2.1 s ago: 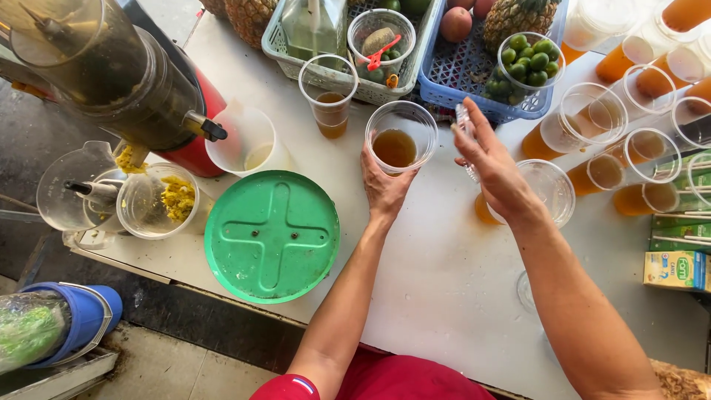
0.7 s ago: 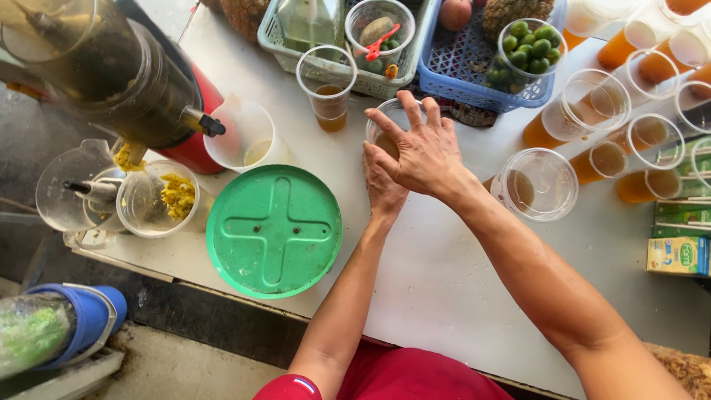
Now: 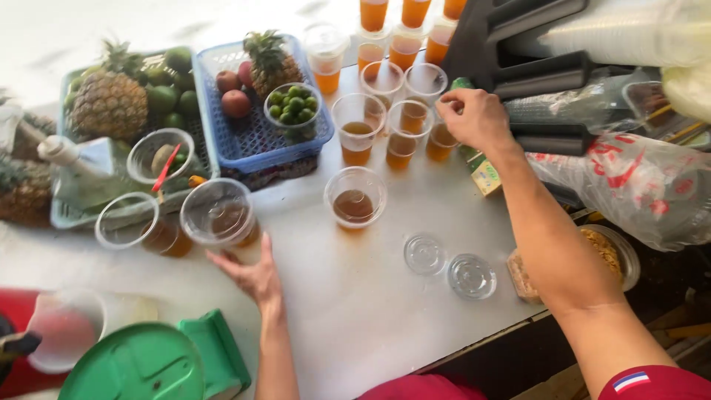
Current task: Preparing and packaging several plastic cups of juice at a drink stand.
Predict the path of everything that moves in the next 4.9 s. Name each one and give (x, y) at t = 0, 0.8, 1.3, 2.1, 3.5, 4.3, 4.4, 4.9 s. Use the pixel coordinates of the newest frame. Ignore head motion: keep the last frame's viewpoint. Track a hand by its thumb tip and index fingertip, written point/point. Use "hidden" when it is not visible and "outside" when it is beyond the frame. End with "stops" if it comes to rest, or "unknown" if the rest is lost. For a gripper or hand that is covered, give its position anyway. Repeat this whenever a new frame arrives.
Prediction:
large lidded cup of juice: (354, 201) (335, 195) (304, 196) stops
small plastic cup of juice: (443, 137) (443, 137) (443, 137) (443, 137) (444, 159) (448, 171) (455, 176) (465, 181)
stack of small clear lids: (471, 277) (471, 277) (465, 279) (367, 253) (361, 269) (354, 266) (350, 264) (378, 249)
small clear plastic lid: hidden hidden hidden hidden (449, 140) (459, 158) (464, 161) (476, 173)
left hand: (267, 240)/(207, 251) (360, 208)/(315, 191) (338, 244)/(292, 233) (327, 245)/(360, 224) (339, 248)/(366, 235) (329, 247)/(359, 235) (318, 244)/(355, 230) (353, 227)/(374, 215)
right hand: (431, 110)/(436, 103) (577, 108)/(579, 109) (463, 306)/(455, 253) (373, 281)/(367, 235) (437, 162)/(439, 122) (448, 180)/(447, 137) (454, 191)/(453, 143) (384, 280)/(361, 214)

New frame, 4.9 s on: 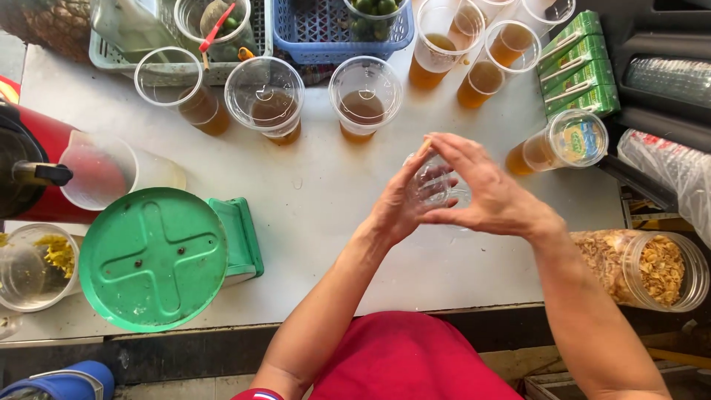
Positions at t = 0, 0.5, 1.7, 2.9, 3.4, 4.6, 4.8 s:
small plastic cup of juice: (497, 64) (497, 64) (472, 107) (543, 222) stops
small plastic cup of juice: (533, 18) (533, 18) (533, 18) (533, 18) (526, 20) (527, 43) (524, 49)
stack of small clear lids: (433, 183) (409, 177) (394, 173) (487, 146) outside (548, 17) (551, 26)
small clear plastic lid: hidden (463, 126) (484, 91) hidden (561, 220) stops
left hand: (417, 149)/(441, 145) (402, 150)/(429, 147) (363, 144)/(406, 137) (474, 138)/(492, 135) (415, 143)/(429, 139) (413, 149)/(427, 148) (423, 164)/(433, 163)
right hand: (431, 217)/(433, 137) (440, 160)/(453, 91) (465, 96)/(473, 69) (476, 197)/(489, 109) outside (525, 27)/outside (526, 20)/(526, 4)

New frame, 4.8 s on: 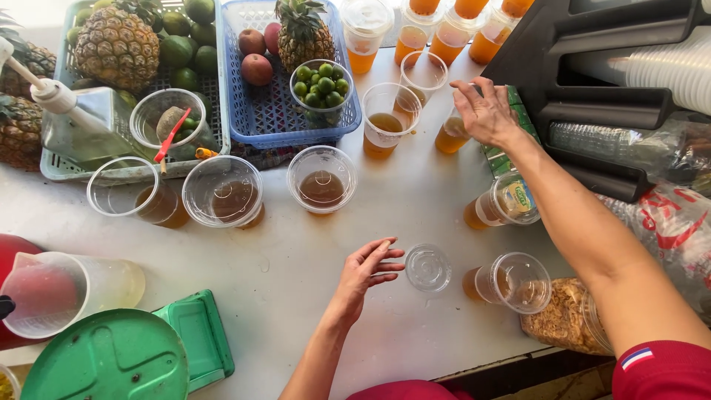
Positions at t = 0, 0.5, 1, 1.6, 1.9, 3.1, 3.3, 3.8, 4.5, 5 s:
small plastic cup of juice: (459, 124) (475, 147) (482, 164) stops
small plastic cup of juice: (420, 79) (420, 79) (420, 79) (420, 79) (420, 79) (450, 110) (448, 116) (436, 161) (455, 246) (455, 246)
small clear plastic lid: (428, 268) (428, 268) (430, 269) (397, 197) (421, 75) hidden hidden hidden (460, 230) (460, 230)
stack of small clear lids: (477, 107) (487, 129) (495, 139) (505, 151) stops
left hand: (383, 245)/(393, 239) (411, 256)/(405, 254) (412, 254)/(405, 254) (406, 206)/(413, 210) (405, 230)/(412, 232) (386, 262)/(389, 263) (386, 263)/(389, 262) (391, 269)/(394, 267) (412, 275)/(412, 268) (422, 279)/(423, 272)
right hand: (455, 102)/(453, 87) (470, 131)/(481, 97) (464, 159)/(473, 120) (387, 236)/(372, 169) (403, 106)/(412, 49) (447, 71)/(456, 60) (437, 83)/(452, 63) (440, 175)/(431, 115) (648, 152)/(637, 153) (620, 144)/(655, 136)

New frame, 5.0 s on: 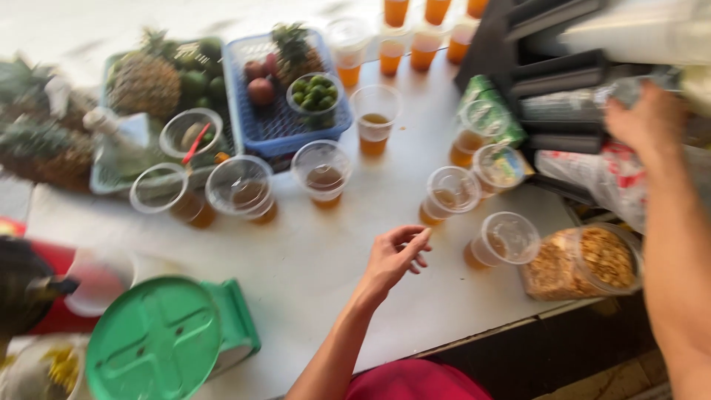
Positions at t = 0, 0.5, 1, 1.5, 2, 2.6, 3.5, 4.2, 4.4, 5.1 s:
small plastic cup of juice: (173, 197) (173, 197) (173, 197) (173, 197) (173, 197) (182, 203) (184, 213) (171, 209) stops
small clear plastic lid: hidden hidden (411, 186) (345, 198) (151, 191) (174, 185) (167, 203) (156, 201) stops
small clear plastic lid: hidden hidden (405, 194) (331, 212) (269, 248) (255, 266) (265, 257) (322, 234) (359, 232) (414, 250)
left hand: (428, 233)/(430, 232) (435, 228)/(439, 225) (429, 217)/(369, 154) (314, 207)/(334, 178) (237, 272)/(271, 224) (224, 285)/(261, 237) (235, 269)/(269, 230) (296, 230)/(340, 206) (329, 224)/(370, 209) (406, 232)/(420, 234)

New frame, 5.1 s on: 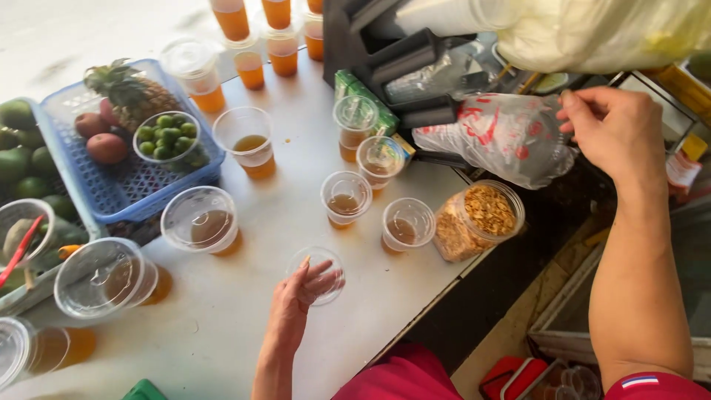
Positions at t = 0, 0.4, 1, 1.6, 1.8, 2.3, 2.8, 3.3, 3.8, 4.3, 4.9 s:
small clear plastic lid: (317, 276) (344, 269) (365, 271) (357, 275) (373, 268) hidden hidden hidden hidden hidden hidden
stack of large clear lids: hidden hidden hidden hidden hidden hidden hidden hidden (527, 166) (558, 97) (538, 108)
left hand: (299, 264)/(319, 256) (343, 264)/(351, 264) (362, 259)/(357, 239) (350, 256)/(357, 242) (366, 246)/(376, 237) (503, 210)/(531, 169) (487, 196)/(534, 149) (489, 190)/(533, 151) (524, 170)/(516, 147) (515, 152)/(523, 117) (518, 148)/(521, 131)
right hand: (566, 96)/(562, 99) (559, 158)/(565, 155) (506, 178)/(522, 166) (519, 160)/(524, 159) (512, 164)/(516, 166) (536, 158)/(527, 160) (541, 151)/(529, 159) (543, 147)/(529, 157) (533, 166)/(537, 161) (582, 101)/(586, 90) (543, 96)/(539, 84)

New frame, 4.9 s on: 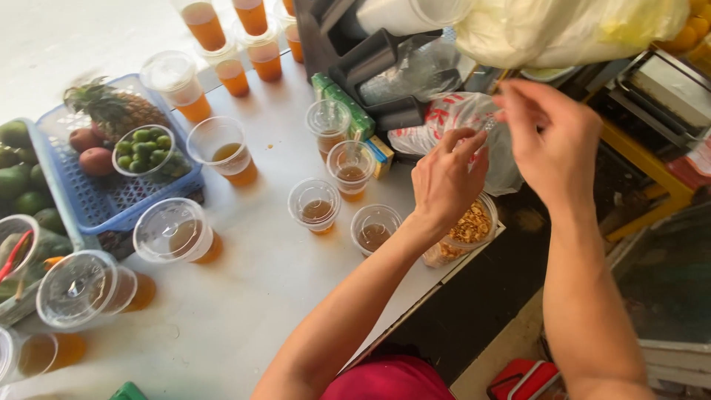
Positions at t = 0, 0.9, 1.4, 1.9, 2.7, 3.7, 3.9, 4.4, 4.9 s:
large plastic cup of juice: (223, 150) (223, 150) (223, 150) (223, 150) (223, 150) (223, 150) (223, 150) (227, 169) (227, 170)
stack of large clear lids: (498, 111) (404, 192) (316, 207) (306, 208) (219, 318) (184, 343) (148, 352) (172, 352) (175, 345)
large clear plastic lid: hidden hidden hidden (325, 198) (317, 233) (235, 259) (179, 175) (214, 160) (213, 156)
left hand: (486, 154)/(488, 135) (423, 224)/(396, 140) (301, 240)/(306, 161) (330, 259)/(290, 164) (150, 351)/(248, 248) (139, 397)/(216, 283) outside/(176, 295) (139, 380)/(197, 300) (140, 374)/(199, 295)
right hand: (500, 98)/(499, 85) (439, 206)/(431, 187) (342, 234)/(337, 219) (344, 203)/(332, 204) (360, 186)/(361, 210) (256, 304)/(185, 250) (218, 220)/(171, 163) (208, 178)/(192, 146) (216, 181)/(191, 150)

